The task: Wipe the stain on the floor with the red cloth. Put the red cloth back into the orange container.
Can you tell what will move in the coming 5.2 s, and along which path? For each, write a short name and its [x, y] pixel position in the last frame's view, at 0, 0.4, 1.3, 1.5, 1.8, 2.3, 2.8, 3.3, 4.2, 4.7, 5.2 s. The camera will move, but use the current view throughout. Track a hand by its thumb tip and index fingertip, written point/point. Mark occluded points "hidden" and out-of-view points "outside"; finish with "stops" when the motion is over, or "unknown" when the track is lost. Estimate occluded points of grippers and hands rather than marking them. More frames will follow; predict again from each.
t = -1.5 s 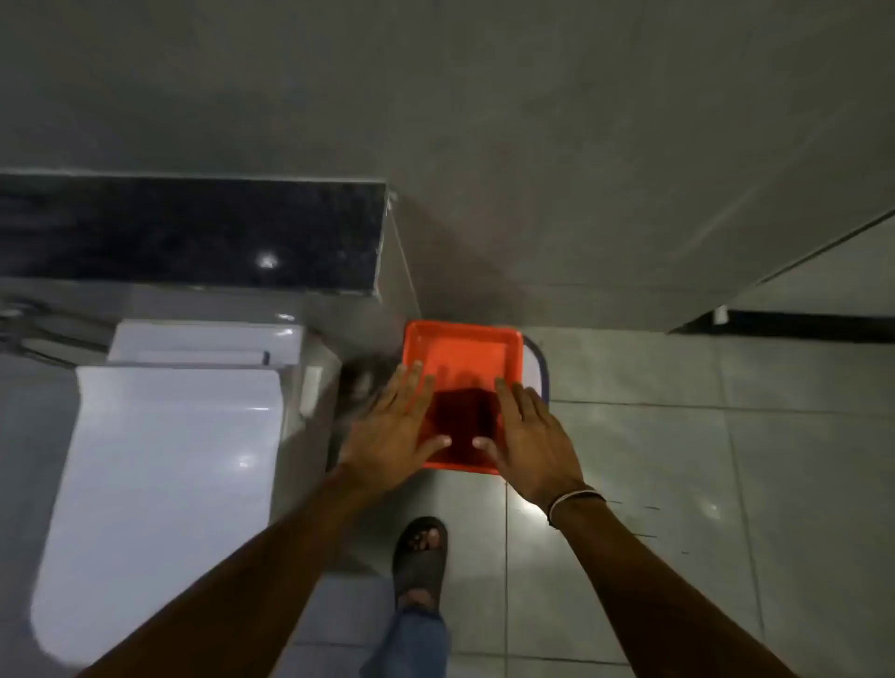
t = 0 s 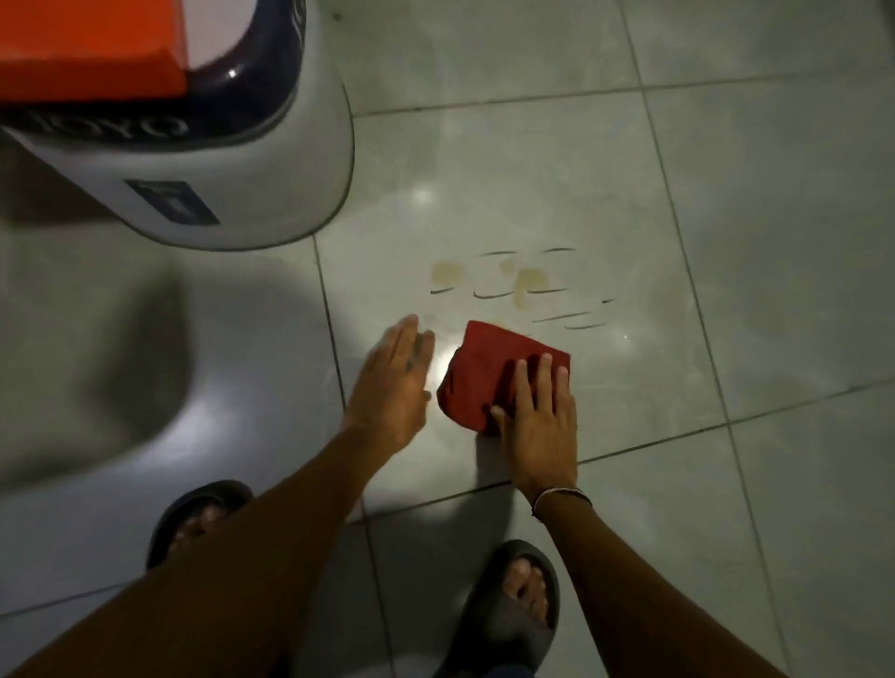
red cloth: [501, 375] [477, 376] [581, 307] [477, 308] [593, 275] [518, 234] [518, 218] [543, 169] [496, 371] [458, 367] outside
left hand: [427, 396]/[423, 331] [420, 415]/[400, 336] [426, 409]/[404, 305] [426, 398]/[403, 303] [428, 397]/[388, 298] [431, 398]/[389, 297] [429, 404]/[393, 297] [430, 399]/[398, 284] [428, 395]/[403, 349] [421, 380]/[426, 386] outside
right hand: [493, 400]/[525, 357] [461, 392]/[485, 349] [556, 313]/[595, 282] [453, 326]/[472, 286] [539, 272]/[574, 248] [489, 248]/[517, 216] [474, 254]/[499, 220] [511, 177]/[542, 149] [477, 399]/[497, 348] [497, 375]/[491, 364] outside

